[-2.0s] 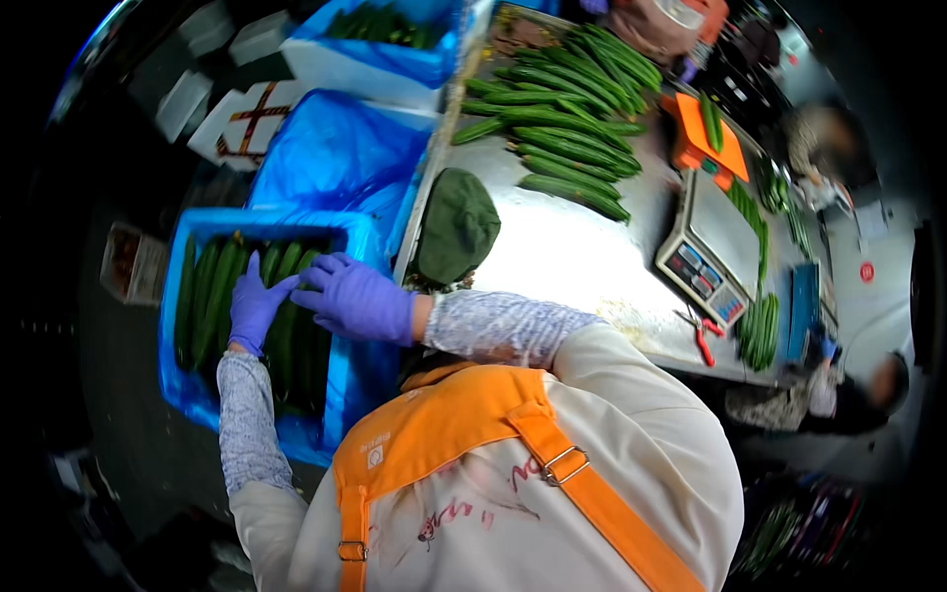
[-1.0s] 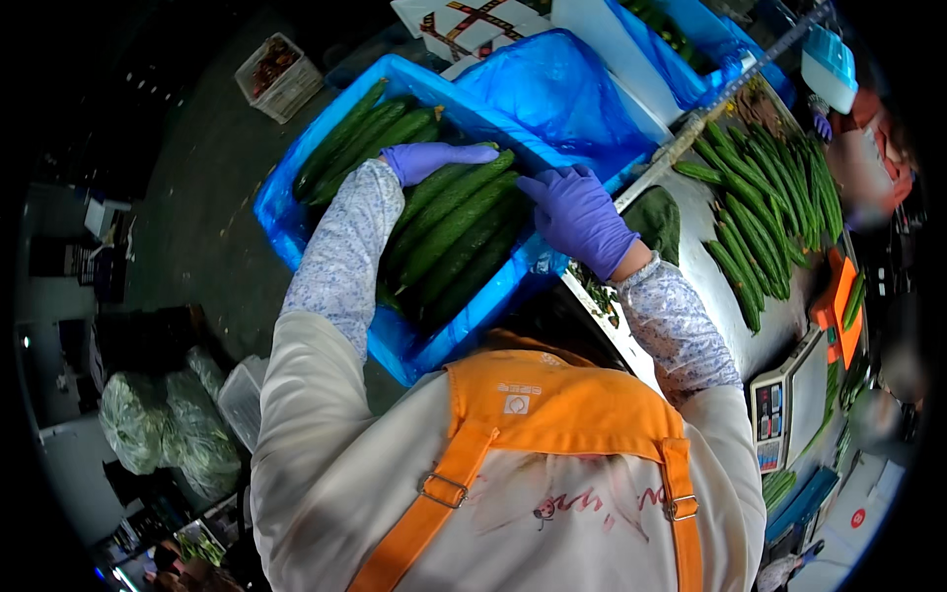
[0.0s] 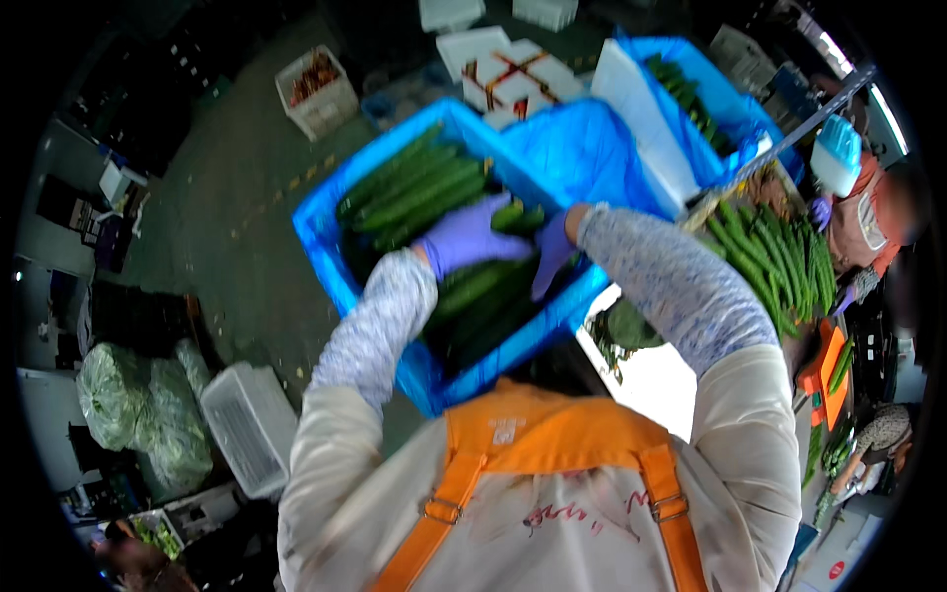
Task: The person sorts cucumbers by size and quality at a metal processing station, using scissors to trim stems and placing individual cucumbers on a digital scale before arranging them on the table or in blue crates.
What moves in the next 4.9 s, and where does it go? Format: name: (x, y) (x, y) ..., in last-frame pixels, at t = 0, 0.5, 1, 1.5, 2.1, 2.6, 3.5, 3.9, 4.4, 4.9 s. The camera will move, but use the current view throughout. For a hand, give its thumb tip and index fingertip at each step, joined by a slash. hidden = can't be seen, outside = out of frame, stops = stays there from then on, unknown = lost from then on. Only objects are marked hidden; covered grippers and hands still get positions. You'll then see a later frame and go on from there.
bunch of cucumbers: (488, 281) (482, 279) (487, 272) (497, 292) (493, 278) (485, 270) (722, 403) (673, 389) (691, 392) (708, 369)
left hand: (524, 252)/(508, 196) (514, 252)/(501, 230) (519, 249)/(492, 219) (519, 293)/(518, 214) (502, 295)/(496, 212) (488, 285)/(492, 198) (695, 381)/(697, 352) (639, 373)/(631, 349) (628, 369)/(623, 370) (638, 381)/(641, 379)
right hand: (540, 297)/(547, 255) (509, 290)/(537, 248) (516, 265)/(518, 253) (514, 226)/(521, 260) (501, 269)/(487, 252) (472, 248)/(480, 220) (700, 367)/(689, 358) (666, 339)/(678, 314) (652, 446)/(675, 415) (661, 433)/(668, 412)

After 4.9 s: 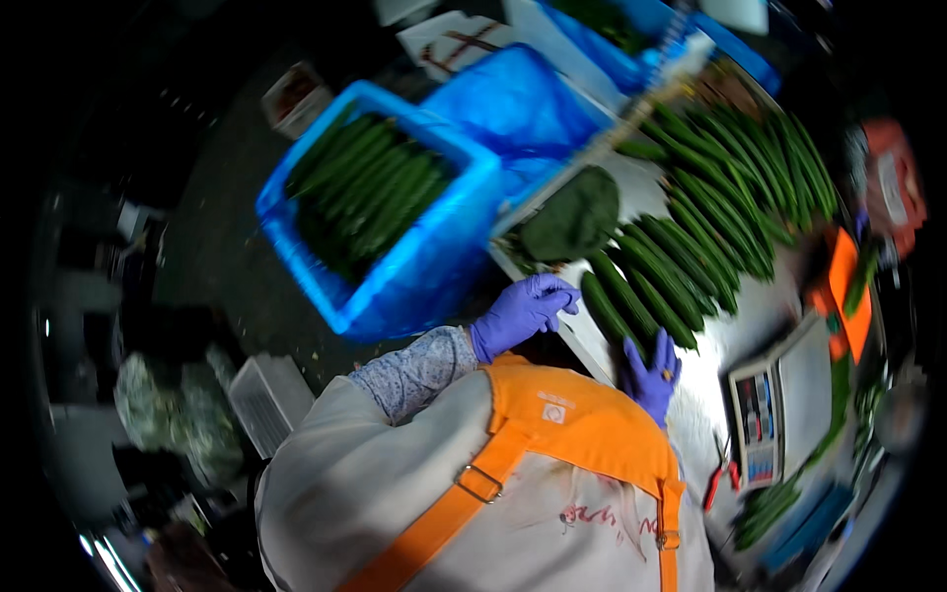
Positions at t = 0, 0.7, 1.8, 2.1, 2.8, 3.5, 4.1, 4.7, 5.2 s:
green cucumber: hidden (345, 264) (334, 222) (394, 197) (688, 250) (678, 268) (678, 268) (678, 268) hidden
pair of cucumbers: hidden hidden hidden hidden hidden (413, 219) (429, 241) (324, 241) (297, 258)
left hand: (558, 296)/(567, 295) (323, 246)/(325, 229) (332, 235)/(330, 212) (377, 213)/(383, 162) (711, 307)/(731, 276) (425, 172)/(408, 156) (470, 199)/(464, 188) (324, 170)/(321, 180) (237, 214)/(271, 226)
right hand: (629, 365)/(630, 339) (456, 233)/(432, 206) (336, 196)/(337, 213) (433, 185)/(423, 190) (715, 314)/(686, 317) (664, 282)/(651, 294) (524, 279)/(523, 285) (486, 267)/(489, 266) (390, 227)/(415, 205)

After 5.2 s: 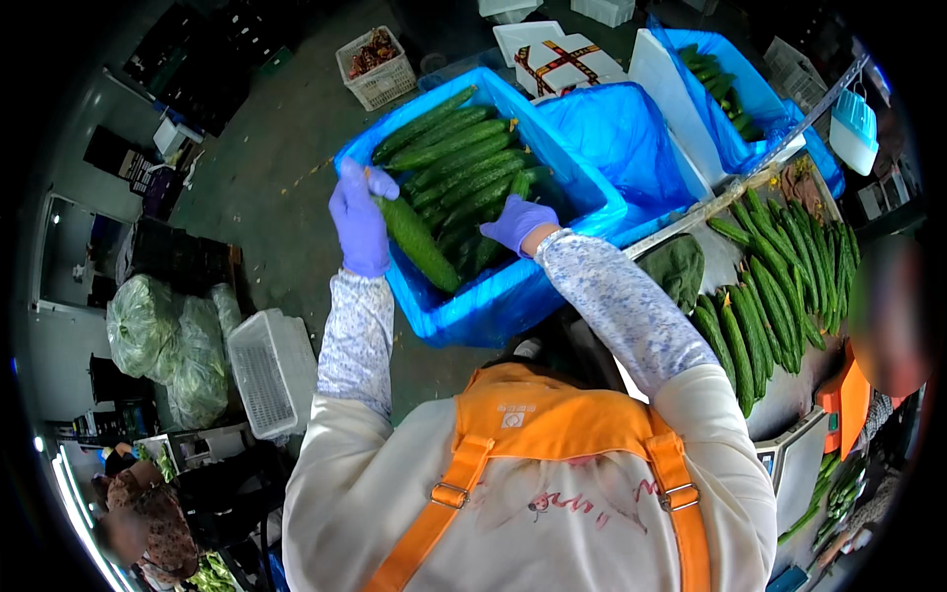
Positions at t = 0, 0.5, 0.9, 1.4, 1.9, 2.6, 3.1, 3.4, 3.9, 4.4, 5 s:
red-handled scissors: (716, 530) (716, 530) (716, 530) (716, 530) (716, 530) (716, 530) (716, 530) (714, 524) (698, 494) (698, 488) (717, 469)
pair of cucumbers: (416, 241) (402, 244) (652, 258) (814, 402) (708, 360) (735, 370) (754, 390) stops
dark green cucumber: (500, 222) (499, 216) (608, 220) (767, 366) (759, 400) hidden hidden hidden hidden hidden hidden
left hand: (346, 162)/(379, 189) (344, 186)/(376, 220) (456, 153)/(492, 195) (775, 188)/(751, 231) (680, 240)/(684, 266) (694, 297)/(677, 277) (694, 329)/(691, 292) (707, 328)/(731, 294) (716, 367)/(731, 343) stops
right hand: (486, 227)/(514, 212) (497, 203)/(500, 180) (633, 229)/(644, 183) (796, 365)/(804, 332) (771, 374)/(780, 356) (708, 454)/(745, 441) (683, 517)/(718, 519) (689, 519)/(709, 522) (678, 485)/(696, 491) (682, 474)/(671, 472) (707, 454)/(680, 451)

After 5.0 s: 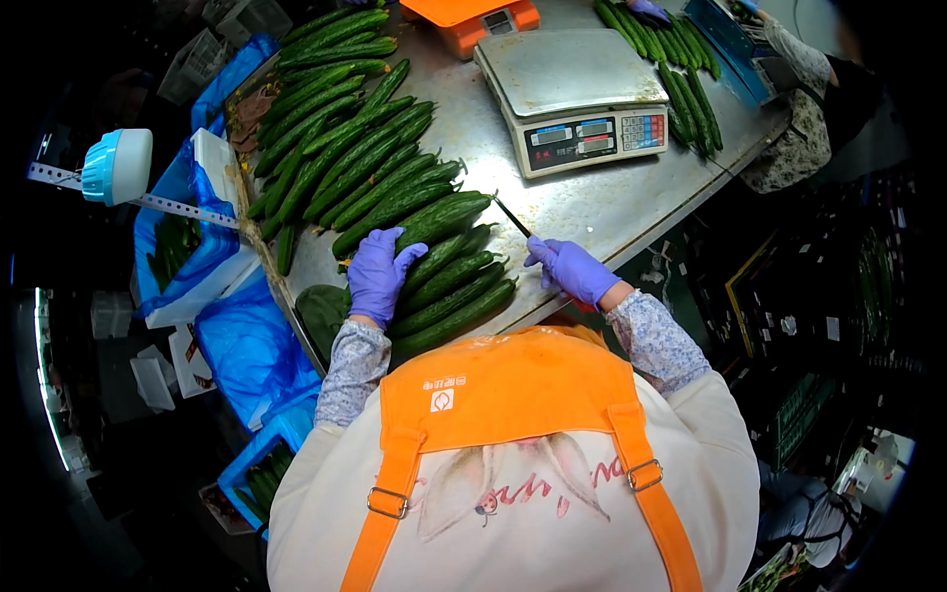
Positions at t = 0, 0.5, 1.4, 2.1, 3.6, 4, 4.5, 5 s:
red-handled scissors: (539, 246) (527, 259) (533, 263) (529, 263) (519, 300) (532, 297) (544, 298) (568, 322)
right hand: (529, 241)/(530, 267) (516, 259)/(530, 278) (530, 267)/(543, 286) (528, 267)/(539, 297) (524, 305)/(533, 328) (538, 303)/(546, 327) (543, 304)/(564, 321) (568, 329)/(586, 341)

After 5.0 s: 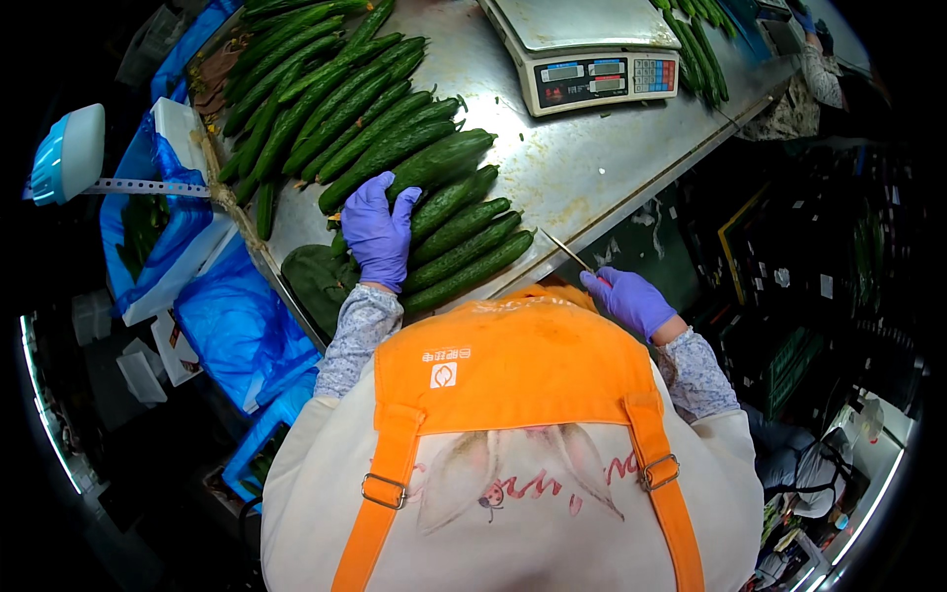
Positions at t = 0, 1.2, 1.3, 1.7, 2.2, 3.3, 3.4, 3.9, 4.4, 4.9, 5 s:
red-handled scissors: (589, 271) (550, 205) (547, 200) (549, 185) (553, 135) (542, 129) (541, 128) (533, 117) (538, 111) (556, 188) (556, 189)
pair of cucumbers: (434, 164) (439, 168) (440, 167) (441, 162) (441, 162) (441, 162) (441, 162) (441, 162) (441, 162) (456, 166) (456, 166)
left hand: (416, 190)/(388, 177) (404, 187)/(388, 186) (403, 185)/(389, 186) (404, 182)/(395, 176) (401, 180)/(397, 166) (407, 186)/(401, 169) (408, 190)/(403, 173) (409, 185)/(407, 175) (432, 189)/(407, 166) (453, 147)/(435, 103) (459, 148)/(444, 99)
right hand: (584, 276)/(598, 289) (528, 179)/(530, 222) (525, 176)/(527, 219) (526, 164)/(530, 209) (517, 126)/(549, 167) (510, 132)/(554, 161) (509, 132)/(553, 159) (496, 124)/(547, 151) (520, 120)/(563, 149) (530, 181)/(553, 218) (527, 181)/(551, 219)

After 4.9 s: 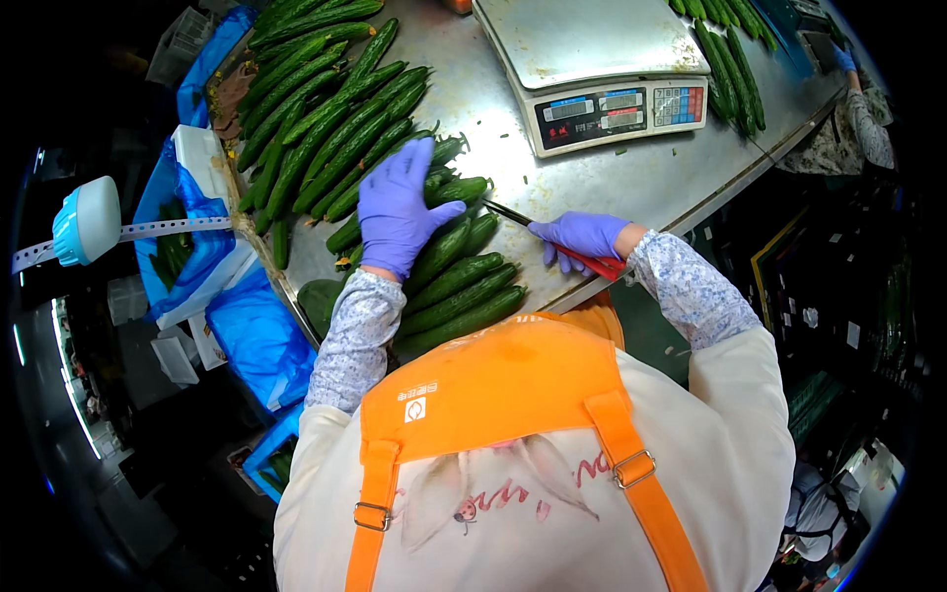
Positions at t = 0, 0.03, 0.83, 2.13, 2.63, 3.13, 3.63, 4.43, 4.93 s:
red-handled scissors: (553, 241) (553, 242) (586, 208) hidden (590, 226) (590, 226) (590, 226) hidden hidden
pair of cucumbers: (450, 218) (449, 218) (426, 220) hidden hidden hidden hidden hidden hidden
long green cucumber: hidden hidden hidden (375, 208) (364, 199) (365, 205) (351, 196) (348, 224) (361, 205)
thick green cucumber: hidden hidden hidden (341, 307) (341, 307) (341, 307) (341, 307) (341, 307) (320, 320)
left hand: (451, 193)/(430, 148) (457, 194)/(439, 145) (404, 266)/(382, 230) (441, 293)/(429, 278) (443, 290)/(431, 278) (446, 285)/(433, 280) (447, 286)/(432, 281) (444, 283)/(434, 281) (439, 282)/(430, 281)
right hand: (533, 226)/(556, 264) (530, 225)/(554, 264) (570, 229)/(575, 178) (429, 242)/(396, 207) (419, 207)/(399, 164) (416, 236)/(403, 181) (414, 208)/(388, 195) (420, 221)/(382, 188) (388, 274)/(353, 243)

